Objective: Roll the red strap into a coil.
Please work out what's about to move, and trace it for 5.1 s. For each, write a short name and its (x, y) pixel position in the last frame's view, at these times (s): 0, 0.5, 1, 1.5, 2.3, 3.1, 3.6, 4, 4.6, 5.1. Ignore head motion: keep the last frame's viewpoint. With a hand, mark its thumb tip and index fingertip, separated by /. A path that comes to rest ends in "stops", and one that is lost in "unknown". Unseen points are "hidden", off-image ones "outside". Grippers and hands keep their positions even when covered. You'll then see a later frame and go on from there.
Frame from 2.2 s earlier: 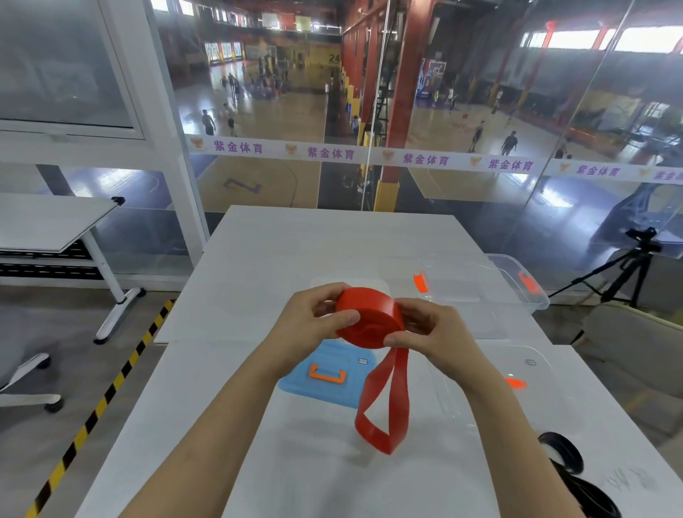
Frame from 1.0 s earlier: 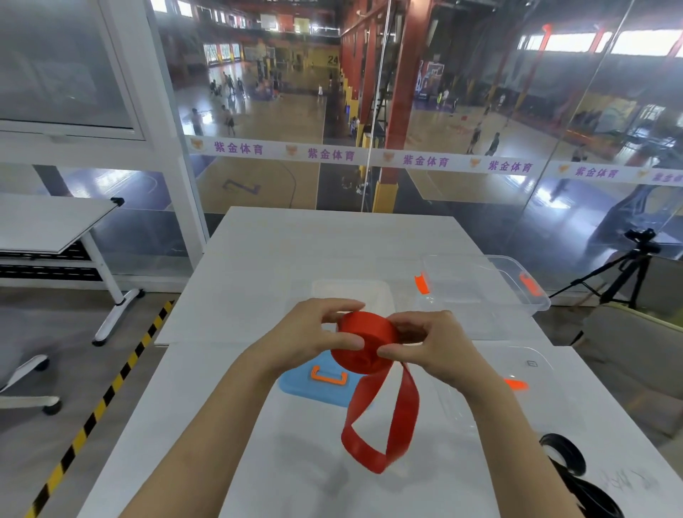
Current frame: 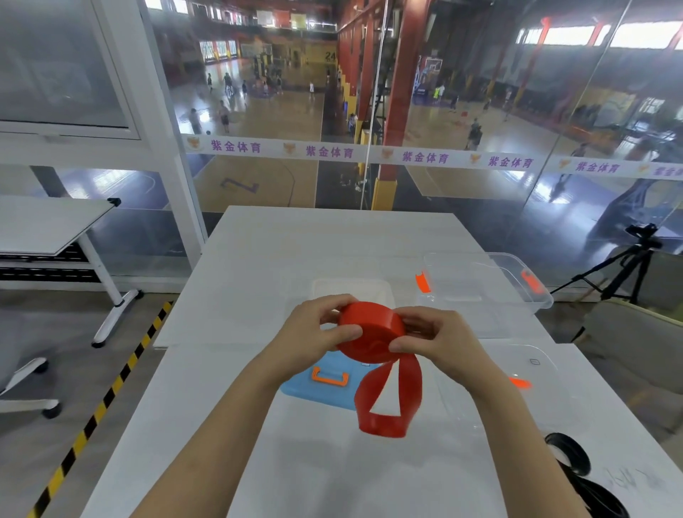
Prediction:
red strap: (370, 333) (368, 339) (369, 330) (365, 338) (364, 330) (366, 335) (368, 343) (351, 325) (348, 318) (344, 319)
left hand: (361, 324)/(364, 306) (368, 340)/(368, 301) (355, 320)/(358, 303) (358, 314)/(361, 304) (349, 299)/(358, 294) (364, 312)/(364, 302) (371, 319)/(377, 309) (327, 294)/(336, 295) (318, 295)/(323, 297) (316, 286)/(330, 287)
right hand: (388, 348)/(387, 318) (383, 351)/(383, 329) (389, 336)/(390, 315) (379, 348)/(378, 318) (385, 335)/(403, 309) (387, 347)/(403, 318) (383, 347)/(401, 320) (422, 335)/(414, 329) (430, 333)/(429, 318) (420, 341)/(428, 332)

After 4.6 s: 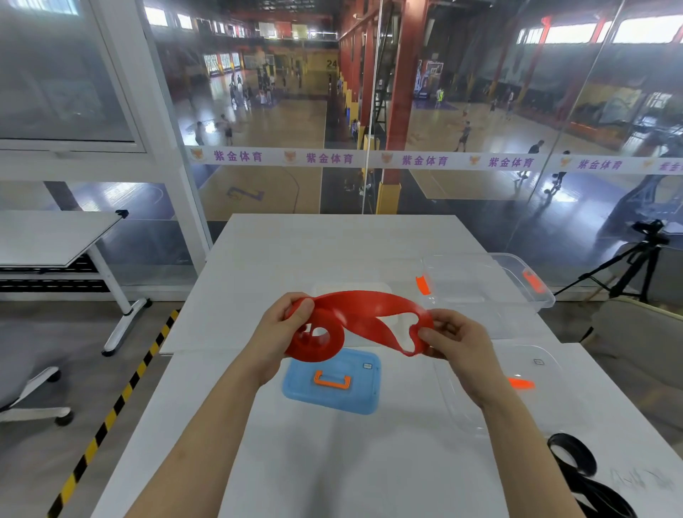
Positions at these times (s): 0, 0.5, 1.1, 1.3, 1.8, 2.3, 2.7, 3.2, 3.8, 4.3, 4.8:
red strap: (341, 320) (338, 321) (351, 335) (347, 336) (341, 326) (340, 342) (338, 328) (321, 380) (345, 328) (350, 308) (345, 299)
left hand: (311, 298)/(317, 300) (308, 289)/(323, 290) (345, 309)/(344, 303) (344, 315)/(343, 304) (322, 296)/(332, 295) (335, 331)/(338, 311) (319, 317)/(321, 306) (307, 352)/(316, 334) (326, 304)/(331, 303) (336, 286)/(340, 293) (320, 287)/(308, 283)
right hand: (423, 334)/(422, 319) (414, 341)/(421, 333) (364, 328)/(366, 310) (371, 329)/(372, 315) (363, 326)/(364, 306) (353, 329)/(353, 312) (361, 328)/(363, 309) (331, 366)/(333, 351) (363, 307)/(364, 298) (360, 297)/(362, 283) (354, 288)/(355, 287)

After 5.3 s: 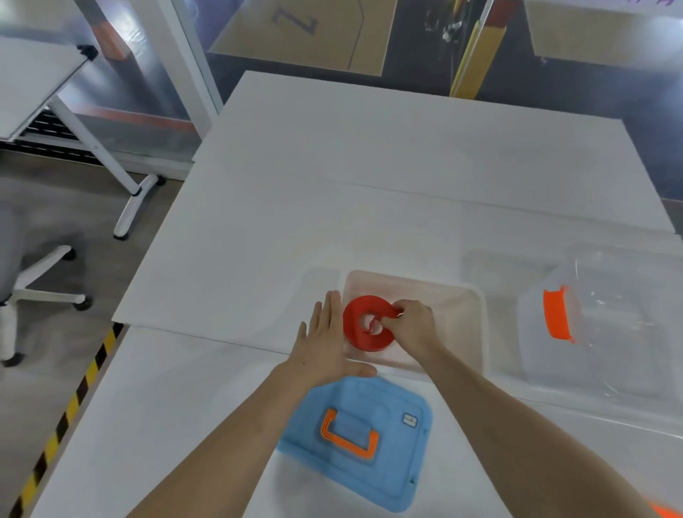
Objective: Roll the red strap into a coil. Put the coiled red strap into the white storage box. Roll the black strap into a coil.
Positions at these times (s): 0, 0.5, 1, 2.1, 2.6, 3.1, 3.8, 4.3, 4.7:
left hand: (378, 370)/(333, 291) (377, 372)/(336, 293) (381, 367)/(334, 293) outside outside outside outside outside outside
right hand: (385, 324)/(387, 324) (386, 319)/(387, 314) (394, 319)/(402, 308) outside outside outside outside outside unknown

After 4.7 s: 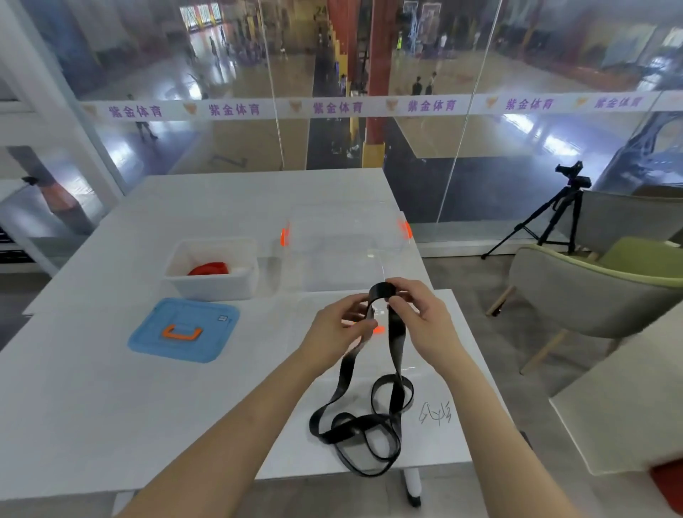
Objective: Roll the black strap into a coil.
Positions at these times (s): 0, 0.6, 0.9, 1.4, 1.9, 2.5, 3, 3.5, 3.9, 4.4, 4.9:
black strap: (374, 390) (379, 379) (380, 368) (380, 361) (395, 353) (390, 364) (394, 364) (395, 360) (391, 368) (395, 348) (384, 346)
left hand: (373, 321)/(375, 300) (362, 248)/(363, 235) (365, 235)/(369, 222) (345, 230)/(356, 221) (318, 250)/(334, 236) (361, 290)/(354, 282) (352, 267)/(360, 249) (358, 262)/(364, 245) (352, 255)/(359, 239) (358, 289)/(355, 274) (358, 280)/(358, 264)
right hand: (394, 299)/(385, 282) (380, 287)/(381, 272) (377, 287)/(378, 275) (368, 287)/(374, 272) (386, 274)/(388, 266) (372, 286)/(370, 278) (384, 292)/(388, 279) (389, 293)/(391, 281) (380, 297)/(385, 281) (387, 295)/(392, 286) (386, 300)/(392, 281)

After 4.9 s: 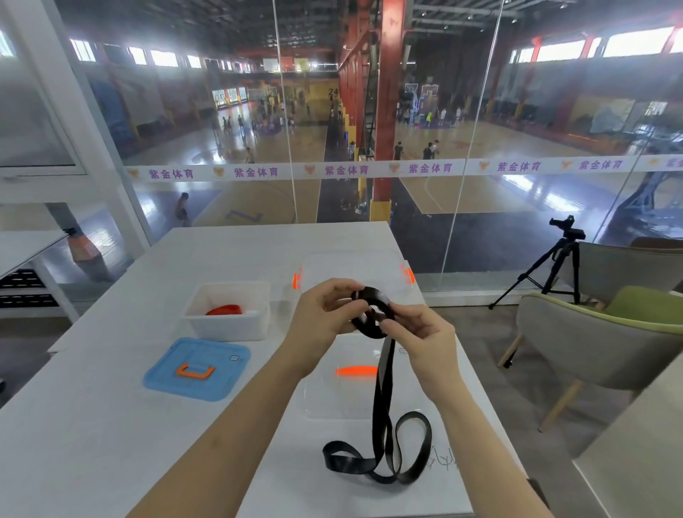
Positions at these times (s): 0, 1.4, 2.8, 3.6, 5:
black strap: (382, 358) (372, 331) (378, 322) (380, 340) (382, 349)
left hand: (361, 307)/(361, 293) (358, 309)/(363, 299) (365, 307)/(368, 298) (372, 334)/(373, 320) (382, 338)/(386, 330)
right hand: (386, 326)/(390, 308) (383, 325)/(376, 307) (392, 334)/(386, 312) (396, 358)/(390, 338) (393, 352)/(386, 334)

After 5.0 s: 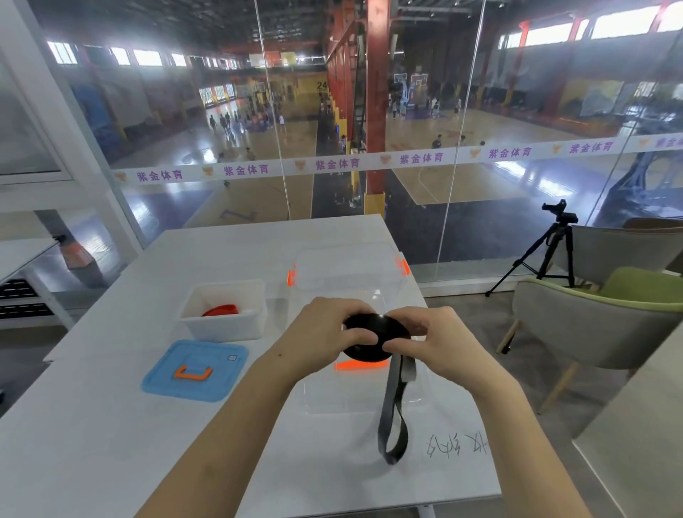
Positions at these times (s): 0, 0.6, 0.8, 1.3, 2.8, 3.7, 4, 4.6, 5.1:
left hand: (375, 332)/(378, 323) (361, 320)/(366, 305) (365, 326)/(369, 315) (357, 322)/(366, 308) (365, 334)/(370, 305) (371, 343)/(376, 333) (359, 335)/(365, 322) (358, 329)/(371, 323) (358, 341)/(368, 332)
right hand: (387, 344)/(379, 327) (393, 338)/(386, 317) (387, 337)/(378, 319) (391, 341)/(385, 321) (395, 343)/(388, 328) (392, 349)/(386, 334) (403, 348)/(398, 326) (394, 348)/(390, 326) (383, 351)/(376, 333)

